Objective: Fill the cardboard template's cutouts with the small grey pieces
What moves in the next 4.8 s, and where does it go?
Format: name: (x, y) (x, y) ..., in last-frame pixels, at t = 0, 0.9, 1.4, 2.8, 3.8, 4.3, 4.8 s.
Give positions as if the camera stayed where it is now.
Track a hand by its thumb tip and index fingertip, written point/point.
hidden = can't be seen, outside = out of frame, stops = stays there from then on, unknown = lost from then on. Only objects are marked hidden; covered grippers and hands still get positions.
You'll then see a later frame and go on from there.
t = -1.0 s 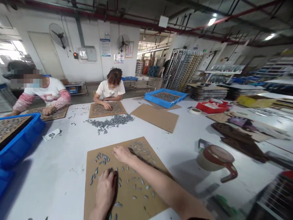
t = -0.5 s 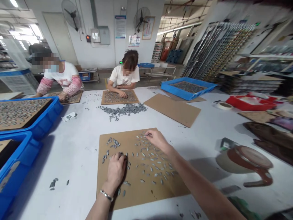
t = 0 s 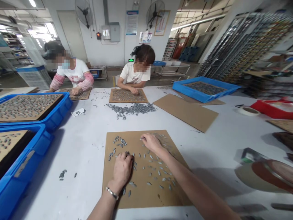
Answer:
left hand: (130, 159)/(133, 159) (131, 159)/(133, 159) (131, 159)/(133, 160) (131, 157)/(132, 156) (129, 156)/(130, 155) (130, 157)/(132, 159) (137, 158)/(140, 161)
right hand: (144, 139)/(141, 139) (147, 134)/(145, 135) (141, 135)/(140, 135) (133, 151)/(132, 148) (139, 147)/(139, 146) (161, 152)/(158, 154) (147, 155)/(144, 156)

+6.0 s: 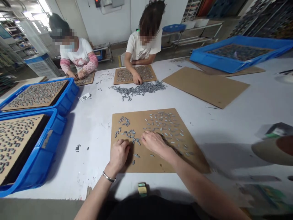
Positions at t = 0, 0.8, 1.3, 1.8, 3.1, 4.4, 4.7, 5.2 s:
small grey piece: hidden (174, 161) (164, 158) hidden hidden hidden hidden hidden
left hand: (127, 145)/(131, 144) (130, 141)/(132, 143) (125, 140)/(128, 142) (134, 148)/(137, 150) (119, 149)/(121, 147) (128, 160)/(130, 162) (134, 159)/(135, 161) (154, 159)/(155, 160)
right hand: (143, 137)/(143, 140) (180, 163)/(177, 167) (173, 158)/(172, 162) (140, 142)/(139, 144) (160, 154)/(157, 156) (168, 154)/(167, 158) (164, 164)/(163, 168) (166, 161)/(164, 162)

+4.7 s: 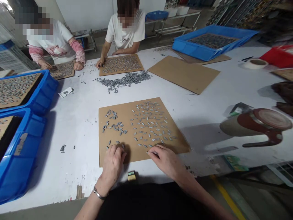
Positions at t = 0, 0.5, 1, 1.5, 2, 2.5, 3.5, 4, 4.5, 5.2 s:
left hand: (123, 152)/(124, 154) (142, 149)/(143, 149) (108, 152)/(111, 152) (118, 151)/(121, 149) (124, 145)/(126, 147) (130, 149)/(133, 150) (132, 151)/(138, 148) (113, 155)/(116, 153) (117, 150)/(119, 151) (121, 143)/(124, 141)
right hand: (151, 151)/(150, 155) (153, 149)/(151, 150) (143, 151)/(142, 154) (132, 151)/(131, 155) (171, 145)/(171, 151) (154, 141)/(152, 145) (158, 142)/(159, 146) (120, 141)/(117, 144) (169, 140)/(166, 141) (164, 146)/(161, 149)

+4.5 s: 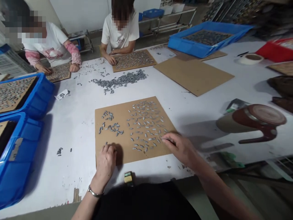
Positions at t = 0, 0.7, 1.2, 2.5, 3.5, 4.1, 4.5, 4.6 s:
small grey piece: hidden hidden hidden hidden hidden hidden (125, 135) (144, 132)
left hand: (113, 151)/(116, 152) (117, 144)/(120, 142) (97, 151)/(100, 150) (139, 146)/(141, 147) (122, 136)/(124, 136) (101, 155)/(103, 154) (102, 151)/(104, 149) (102, 150)/(105, 149)
right hand: (164, 140)/(162, 140) (160, 146)/(158, 149) (159, 149)/(158, 152) (168, 142)/(162, 142) (172, 142)/(168, 144) (112, 144)/(111, 147) (126, 135)/(124, 136) (144, 132)/(143, 133)

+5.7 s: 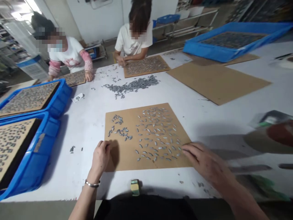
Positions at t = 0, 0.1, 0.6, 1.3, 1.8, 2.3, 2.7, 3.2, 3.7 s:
small grey piece: hidden hidden hidden (177, 157) (190, 153) hidden hidden hidden hidden
left hand: (109, 145)/(111, 145) (111, 143)/(113, 144) (125, 140)/(128, 142) (134, 144)/(138, 147) (125, 141)/(125, 140) (123, 140)/(123, 140) (123, 141)/(123, 140) (120, 139)/(121, 138) (119, 136)/(122, 135)
right hand: (183, 149)/(178, 148) (168, 144)/(163, 144) (132, 137)/(130, 139) (181, 158)/(178, 160) (193, 155)/(189, 156) (189, 141)/(185, 142) (184, 139)/(181, 140) (180, 134)/(177, 135) (132, 133)/(129, 133)

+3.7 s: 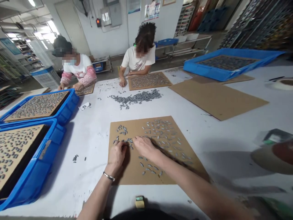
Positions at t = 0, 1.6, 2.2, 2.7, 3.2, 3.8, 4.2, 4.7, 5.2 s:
small grey piece: hidden hidden hidden hidden hidden hidden (132, 141) (140, 131) hidden
left hand: (124, 146)/(126, 145) (121, 146)/(122, 146) (132, 158)/(135, 157) (139, 150)/(141, 152) (121, 142)/(123, 141) (125, 145)/(126, 146) (124, 146)/(126, 147) (122, 144)/(125, 146) (119, 144)/(121, 145)
right hand: (137, 144)/(134, 144) (153, 143)/(150, 144) (143, 137)/(142, 140) (154, 139)/(153, 141) (148, 139)/(148, 143) (135, 141)/(135, 143) (134, 143)/(133, 142) (142, 133)/(139, 134) (134, 140)/(134, 142)

